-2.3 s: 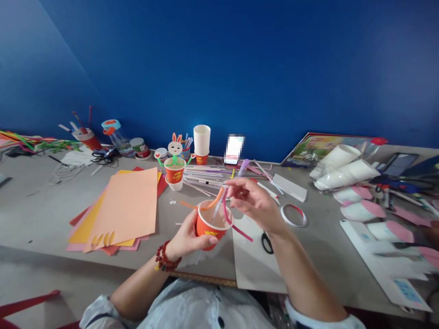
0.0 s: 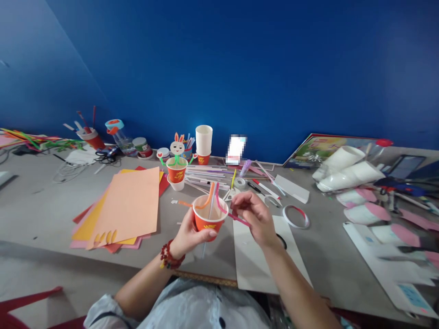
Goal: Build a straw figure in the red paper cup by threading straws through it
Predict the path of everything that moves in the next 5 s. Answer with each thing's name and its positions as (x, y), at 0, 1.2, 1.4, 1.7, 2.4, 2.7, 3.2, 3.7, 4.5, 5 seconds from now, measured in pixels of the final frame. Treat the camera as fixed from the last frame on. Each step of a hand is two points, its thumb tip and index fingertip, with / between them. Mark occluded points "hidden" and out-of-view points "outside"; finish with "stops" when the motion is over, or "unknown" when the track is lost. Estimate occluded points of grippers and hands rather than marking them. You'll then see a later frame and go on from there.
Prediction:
red paper cup: (209, 217) (210, 221) (211, 223) (213, 222) (214, 214) (219, 218) (221, 218) (221, 219) (213, 218) (218, 224)
pink bendy straw: (226, 213) (227, 219) (228, 223) (229, 220) (231, 206) (236, 206) (238, 204) (236, 207) (231, 210) (236, 218)
orange bendy straw: (196, 207) (201, 210) (203, 212) (203, 211) (200, 209) (204, 209) (206, 211) (207, 210) (202, 200) (207, 207)
left hand: (215, 233)/(211, 201) (213, 241)/(215, 203) (213, 244)/(217, 206) (218, 246)/(218, 205) (219, 233)/(214, 201) (197, 211)/(201, 204) (195, 210)/(204, 210) (204, 204)/(204, 208) (209, 213)/(213, 197) (219, 225)/(217, 203)
right hand: (236, 206)/(234, 204) (230, 227)/(229, 220) (232, 235)/(231, 225) (233, 226)/(239, 222) (223, 226)/(220, 198) (228, 220)/(222, 200) (230, 218)/(220, 201) (223, 224)/(218, 201) (231, 221)/(227, 197) (221, 192)/(231, 200)

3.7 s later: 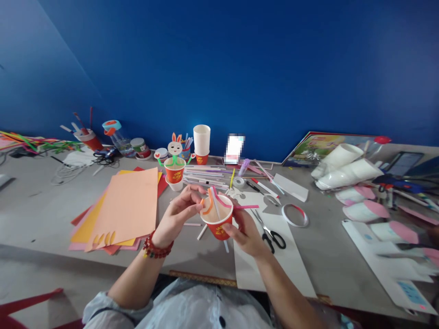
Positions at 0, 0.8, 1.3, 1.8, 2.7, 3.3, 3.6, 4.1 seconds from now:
red paper cup: (219, 218) (212, 218) (216, 223) (205, 210) (201, 207) (183, 212) (194, 218) (205, 224)
pink bendy straw: (234, 207) (229, 210) (234, 217) (222, 198) (215, 191) (197, 200) (210, 206) (218, 209)
orange bendy straw: (204, 210) (201, 200) (205, 207) (193, 194) (188, 193) (173, 197) (184, 202) (196, 208)
left hand: (202, 204)/(202, 208) (208, 213)/(211, 196) (217, 224)/(216, 202) (202, 201)/(205, 194) (197, 200)/(196, 190) (181, 205)/(180, 195) (191, 211)/(191, 197) (203, 222)/(204, 202)
right hand: (222, 223)/(216, 201) (229, 220)/(225, 197) (219, 192)/(230, 200) (228, 187)/(221, 194) (205, 229)/(206, 235) (207, 235)/(206, 234) (221, 213)/(220, 212) (222, 205)/(221, 210)

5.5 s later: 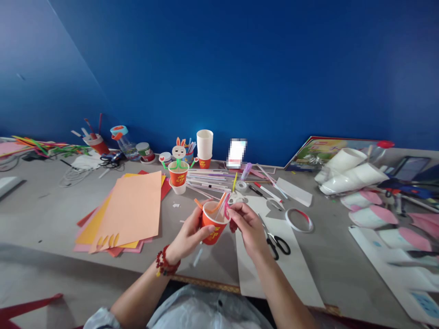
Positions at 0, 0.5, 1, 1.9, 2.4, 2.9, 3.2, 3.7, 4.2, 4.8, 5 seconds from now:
red paper cup: (213, 224) (213, 226) (188, 214) (205, 227) (207, 226) (204, 232) (204, 230) (203, 232) (204, 230) stops
pink bendy straw: (226, 216) (228, 216) (201, 204) (220, 217) (222, 219) (219, 220) (219, 220) (218, 221) (219, 218) stops
orange bendy straw: (206, 210) (205, 211) (183, 200) (194, 216) (195, 215) (192, 224) (191, 224) (191, 226) (194, 220) (197, 215) (196, 215)
left hand: (212, 226)/(211, 200) (210, 225)/(206, 196) (188, 207)/(185, 197) (190, 216)/(196, 203) (184, 205)/(189, 193) (205, 199)/(207, 198) (204, 200)/(206, 198) (206, 201)/(204, 201) (202, 204)/(209, 191) (191, 213)/(197, 203) (191, 213)/(197, 207)
right hand: (230, 209)/(229, 214) (235, 211)/(230, 212) (203, 249)/(199, 238) (203, 233)/(205, 211) (205, 234)/(206, 209) (204, 242)/(205, 210) (204, 241)/(204, 210) (204, 243)/(205, 211) (204, 239)/(207, 210) (207, 234)/(210, 209) (208, 236)/(209, 211)

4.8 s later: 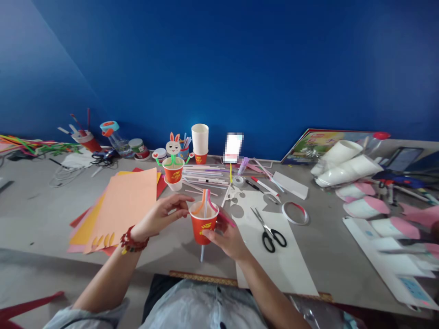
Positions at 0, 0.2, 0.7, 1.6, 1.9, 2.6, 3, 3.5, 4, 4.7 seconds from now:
red paper cup: (204, 225) (203, 227) (209, 224) (207, 218) (212, 220) (214, 218) (215, 221) (214, 220) (214, 224) (216, 227)
pink bendy straw: (218, 211) (218, 213) (224, 215) (224, 205) (225, 204) (225, 204) (228, 205) (228, 209) (226, 205) (224, 210)
orange bendy straw: (193, 212) (192, 212) (200, 219) (200, 213) (200, 215) (201, 216) (212, 212) (210, 215) (208, 214) (200, 218)
left hand: (187, 210)/(193, 200) (187, 211)/(193, 204) (191, 218)/(195, 209) (194, 214)/(197, 214) (199, 215)/(197, 214) (201, 218)/(200, 214) (198, 223)/(205, 224) (199, 222)/(202, 221) (200, 217)/(198, 215) (202, 219)/(199, 217)
right hand: (203, 231)/(206, 206) (204, 233)/(206, 208) (214, 216)/(212, 202) (209, 210)/(212, 211) (208, 211)/(210, 214) (209, 212)/(212, 215) (209, 213)/(209, 206) (209, 218)/(209, 217) (211, 215)/(209, 214) (211, 218)/(209, 222)

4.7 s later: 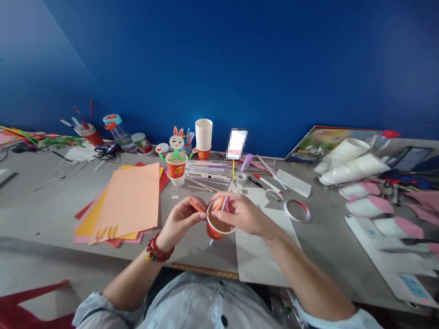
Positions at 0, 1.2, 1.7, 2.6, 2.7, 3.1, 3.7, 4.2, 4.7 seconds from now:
red paper cup: (219, 221) (219, 224) (219, 226) (212, 215) (211, 215) (211, 219) (212, 220) (219, 229) (216, 240)
pink bendy straw: (228, 205) (226, 209) (222, 212) (232, 206) (230, 206) (231, 210) (232, 212) (238, 217) (233, 226)
orange bendy straw: (204, 212) (204, 212) (207, 211) (203, 193) (199, 194) (199, 198) (198, 200) hidden hidden
left hand: (206, 213)/(202, 211) (206, 213)/(201, 220) (206, 214)/(203, 223) (209, 217)/(209, 193) (204, 214)/(205, 192) (204, 218)/(203, 194) (203, 223)/(204, 195) (213, 212)/(222, 211) (219, 218)/(222, 222)
right hand: (215, 212)/(213, 217) (215, 213)/(211, 211) (211, 215)/(210, 217) (226, 191)/(218, 193) (237, 191)/(228, 193) (233, 214)/(234, 211) (236, 217)/(236, 213) (232, 217)/(231, 216) (231, 228)/(225, 224)

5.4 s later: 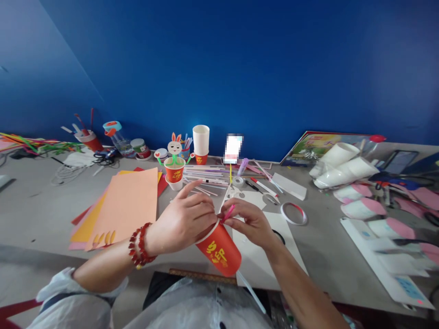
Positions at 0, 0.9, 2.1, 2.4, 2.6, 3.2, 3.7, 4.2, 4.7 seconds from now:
red paper cup: (219, 250) (218, 249) (220, 248) (217, 243) (216, 240) (214, 240) (214, 240) (217, 225) (209, 222)
left hand: (213, 221)/(221, 225) (218, 224)/(219, 227) (223, 223)/(225, 223) (227, 223)/(228, 221) (227, 216)/(227, 217) (223, 217)/(223, 218) (225, 219)/(224, 221) (188, 198)/(189, 169) (207, 226)/(208, 201)
right hand: (225, 220)/(224, 223) (225, 225)/(229, 221) (226, 234)/(221, 216) (222, 238)/(222, 212) (220, 237)/(222, 211) (217, 236)/(220, 209) (217, 237)/(220, 208) (228, 228)/(228, 199) (225, 218)/(223, 200)

